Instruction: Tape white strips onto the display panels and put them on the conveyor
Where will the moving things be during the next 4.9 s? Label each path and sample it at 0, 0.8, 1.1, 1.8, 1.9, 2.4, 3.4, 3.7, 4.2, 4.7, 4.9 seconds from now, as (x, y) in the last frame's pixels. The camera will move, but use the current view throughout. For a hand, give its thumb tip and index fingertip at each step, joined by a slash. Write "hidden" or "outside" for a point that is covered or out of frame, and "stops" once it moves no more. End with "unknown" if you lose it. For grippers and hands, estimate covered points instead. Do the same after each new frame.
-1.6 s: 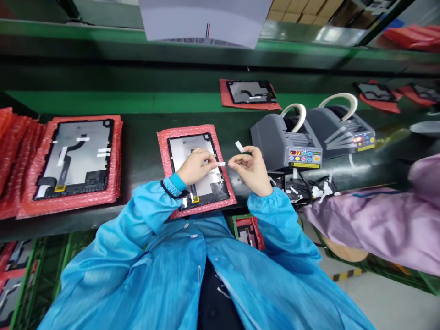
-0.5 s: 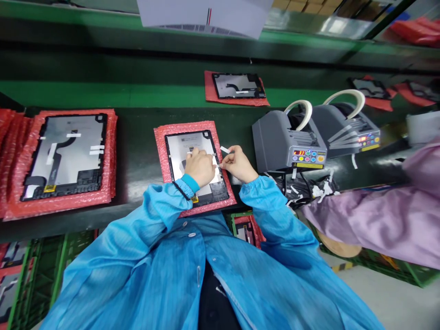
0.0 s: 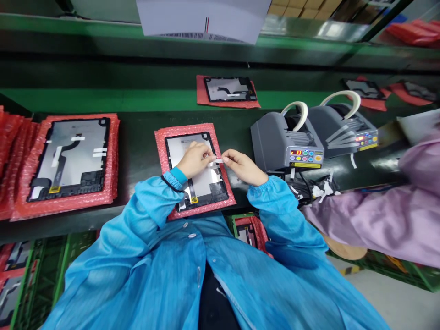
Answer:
display panel on red bubble wrap: (196, 171) (196, 171) (196, 171) (198, 168) (195, 169) (75, 153) (66, 161) stops
display panel on red bubble wrap: (229, 90) (229, 90) (229, 90) (229, 90) (229, 90) (229, 90) (166, 84) (185, 154) (196, 164) stops
white tape strip: (293, 172) (293, 172) (293, 172) (293, 172) (293, 172) (293, 172) (293, 172) (293, 172) (293, 172) (296, 171) (220, 154)
left hand: (215, 156)/(211, 160) (210, 158)/(206, 162) (211, 160)/(207, 163) (165, 169)/(167, 172) (164, 168)/(167, 172) (15, 146)/(20, 157) (140, 122)/(154, 130) (172, 152)/(171, 147) (172, 165)/(161, 149) (172, 158)/(172, 155) (186, 164)/(191, 159)
right hand: (221, 159)/(223, 163) (218, 159)/(221, 162) (216, 161)/(221, 163) (212, 152)/(215, 153) (206, 151)/(208, 148) (84, 135)/(94, 142) (187, 91)/(189, 86) (216, 163)/(214, 160) (234, 181)/(238, 182) (292, 168)/(288, 177) (223, 153)/(227, 161)

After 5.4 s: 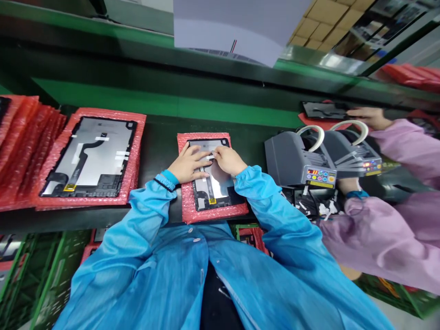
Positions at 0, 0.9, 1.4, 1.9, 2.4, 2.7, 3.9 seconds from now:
white tape strip: (306, 190) (315, 191) (347, 201) (354, 197) (278, 163) (264, 158) (247, 157)
white tape strip: hidden hidden hidden (308, 189) (245, 178) (240, 174) (230, 170)
left hand: (210, 177)/(212, 167) (209, 169)/(210, 157) (228, 174)/(227, 168) (241, 179)/(239, 171) (242, 176)/(236, 179) (235, 172)/(230, 175) (226, 168)/(224, 167)
right hand: (215, 154)/(213, 159) (310, 192)/(295, 197) (330, 197)/(325, 202) (308, 191)/(327, 198) (252, 179)/(266, 169) (244, 173)/(256, 165) (234, 168)/(245, 161)

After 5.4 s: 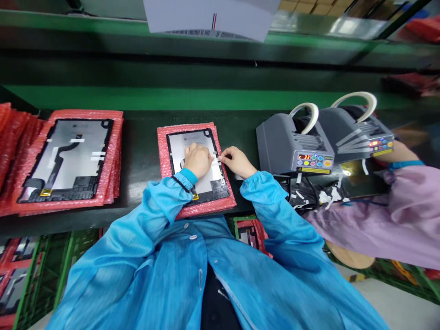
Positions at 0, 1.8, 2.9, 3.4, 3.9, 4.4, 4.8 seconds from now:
display panel on red bubble wrap: (197, 167) (62, 160) (65, 154) stops
white tape strip: (299, 177) (299, 177) (328, 179) (298, 173) (246, 152) (231, 147) (228, 148)
white tape strip: hidden hidden (301, 176) (267, 180) (227, 168) (219, 163) (218, 164)
left hand: (211, 157)/(208, 162) (37, 159)/(42, 154) (210, 164)/(211, 163) (244, 177)/(242, 173) (223, 165)/(218, 170) (214, 160)/(211, 165) (213, 162)/(210, 166)
right hand: (217, 158)/(222, 160) (102, 173)/(107, 172) (317, 178)/(320, 184) (275, 183)/(295, 181) (233, 168)/(249, 159) (221, 161)/(233, 151) (220, 163)/(229, 153)

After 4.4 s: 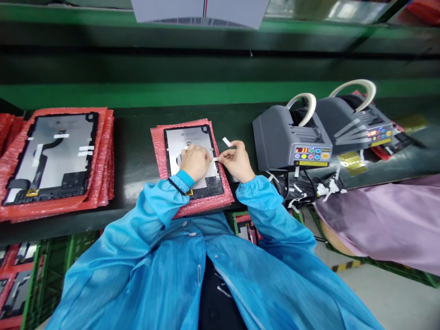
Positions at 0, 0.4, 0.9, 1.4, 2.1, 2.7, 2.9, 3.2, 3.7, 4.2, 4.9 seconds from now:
display panel on red bubble wrap: (193, 163) (193, 163) (193, 163) (193, 163) (193, 163) (193, 163) (192, 164) (192, 165) (188, 170) (38, 151) (47, 160)
white tape strip: (227, 142) (224, 143) (216, 151) (212, 154) (213, 157) (210, 157) hidden hidden hidden hidden hidden
left hand: (210, 157)/(207, 162) (210, 158)/(206, 163) (205, 148)/(203, 149) (208, 150)/(206, 156) (209, 153)/(205, 158) (189, 155)/(187, 154) (160, 160)/(159, 164) (162, 156)/(164, 162) (156, 155)/(160, 160) outside (161, 166)/(167, 156)
right hand: (218, 158)/(230, 147) (217, 160)/(225, 148) (219, 151)/(222, 154) (216, 152)/(218, 155) (215, 155)/(218, 158) (221, 162)/(215, 157) (219, 158)/(216, 159) (223, 159)/(218, 160) (202, 154)/(201, 146) (76, 126)/(81, 125) (275, 181)/(270, 185)

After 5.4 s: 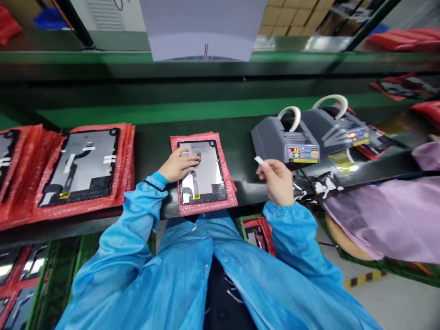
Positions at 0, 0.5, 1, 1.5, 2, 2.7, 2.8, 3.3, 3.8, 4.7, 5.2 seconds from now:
white tape strip: (259, 160) (199, 158) (197, 158) hidden hidden hidden hidden hidden hidden hidden hidden
white tape strip: hidden (288, 169) (288, 169) (294, 170) (320, 172) (297, 160) (281, 155) (241, 148) (234, 148) (229, 155) (228, 157)
white tape strip: hidden hidden hidden hidden hidden (274, 166) (260, 166) (226, 162) (222, 163) (219, 170) (220, 171)
left hand: (193, 168)/(199, 164) (196, 176)/(201, 164) (196, 176)/(201, 164) (194, 169)/(199, 158) (210, 158)/(209, 153) (230, 167)/(241, 161) (232, 167)/(234, 163) (222, 162)/(217, 166) (218, 162)/(214, 166) (216, 168)/(213, 174) (215, 169)/(213, 174)
right hand: (262, 161)/(261, 166) (203, 156)/(201, 159) (197, 156)/(204, 157) (297, 170)/(286, 179) (314, 171)/(312, 177) (274, 167)/(289, 162) (261, 169)/(273, 160) (228, 163)/(238, 153) (223, 162)/(234, 153) (222, 169)/(229, 159) (222, 170)/(227, 160)

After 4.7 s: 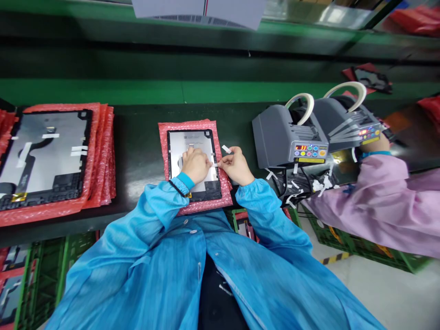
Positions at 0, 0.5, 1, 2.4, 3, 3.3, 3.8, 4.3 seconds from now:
display panel on red bubble wrap: (194, 166) (194, 166) (194, 166) (194, 166) (193, 167) (191, 170) (28, 156) (25, 160)
white tape strip: (226, 148) (225, 151) (218, 157) (211, 160) hidden hidden hidden hidden
left hand: (211, 162)/(208, 168) (210, 163)/(207, 169) (211, 153)/(209, 154) (207, 160)/(203, 159) (164, 164)/(164, 169) (163, 165)/(164, 168) outside (110, 148)/(119, 136)
right hand: (217, 163)/(226, 152) (217, 165)/(224, 154) (220, 157)/(222, 160) (217, 159)/(218, 161) (220, 160)/(217, 162) (213, 156)/(214, 150) (68, 132)/(80, 131) (281, 172)/(274, 179)

